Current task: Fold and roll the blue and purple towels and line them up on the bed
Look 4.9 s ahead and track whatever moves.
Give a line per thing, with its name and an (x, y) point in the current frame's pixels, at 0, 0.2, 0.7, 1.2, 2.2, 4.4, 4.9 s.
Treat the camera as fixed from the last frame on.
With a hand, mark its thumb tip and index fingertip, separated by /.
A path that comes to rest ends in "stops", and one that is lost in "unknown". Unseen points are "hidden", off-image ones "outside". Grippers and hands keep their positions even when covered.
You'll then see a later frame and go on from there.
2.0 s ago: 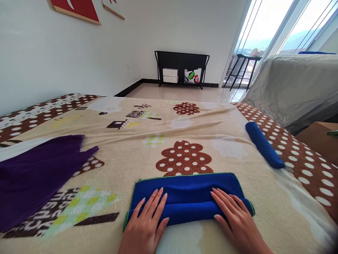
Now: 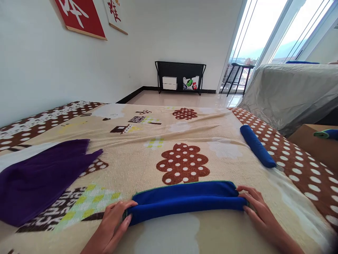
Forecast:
blue towel with green trim: (185, 201) (185, 195) (185, 191) (187, 188) (184, 180) (220, 178) (285, 147)
left hand: (127, 213)/(135, 196) (141, 197)/(146, 184) (152, 210)/(157, 190) (142, 193)/(154, 185) (150, 195)/(152, 177) (199, 227)/(200, 211) (200, 236)/(203, 197)
right hand: (243, 204)/(237, 196) (230, 190)/(227, 181) (226, 201)/(222, 182) (229, 184)/(223, 177) (223, 190)/(220, 172) unknown

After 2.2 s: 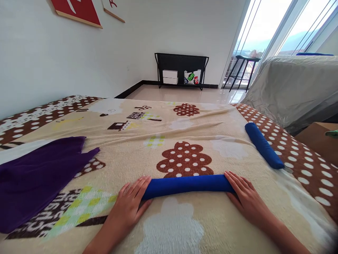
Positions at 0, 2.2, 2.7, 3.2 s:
blue towel with green trim: (187, 185) hidden (322, 158) (332, 141)
left hand: (150, 199)/(152, 180) (204, 238)/(205, 218) (205, 247)/(208, 203) (201, 236)/(206, 205)

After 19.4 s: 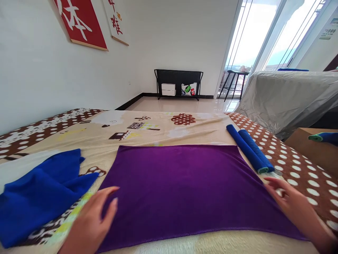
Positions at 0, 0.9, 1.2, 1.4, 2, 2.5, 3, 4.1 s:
left hand: (133, 193)/(139, 179) (136, 153)/(133, 147) (131, 152)/(122, 148) (128, 153)/(122, 151) (126, 152)/(119, 149) (127, 152)/(122, 148) (180, 155)/(179, 148) (182, 155)/(180, 149)
right hand: (250, 182)/(246, 175) (221, 151)/(220, 146) (226, 151)/(226, 146) (226, 151)/(227, 146) (226, 151)/(227, 146) (226, 151)/(226, 146) (182, 155)/(183, 149) (214, 152)/(214, 147)

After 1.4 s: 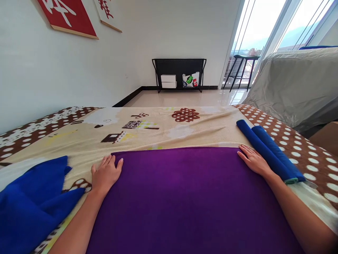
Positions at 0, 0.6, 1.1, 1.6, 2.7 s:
left hand: (121, 160)/(115, 156) (119, 159)/(112, 155) (120, 158)/(115, 153) (183, 162)/(181, 152) (186, 160)/(183, 152)
right hand: (239, 154)/(239, 147) (239, 154)/(239, 147) (239, 153)/(238, 147) (186, 161)/(186, 154) (224, 155)/(224, 149)

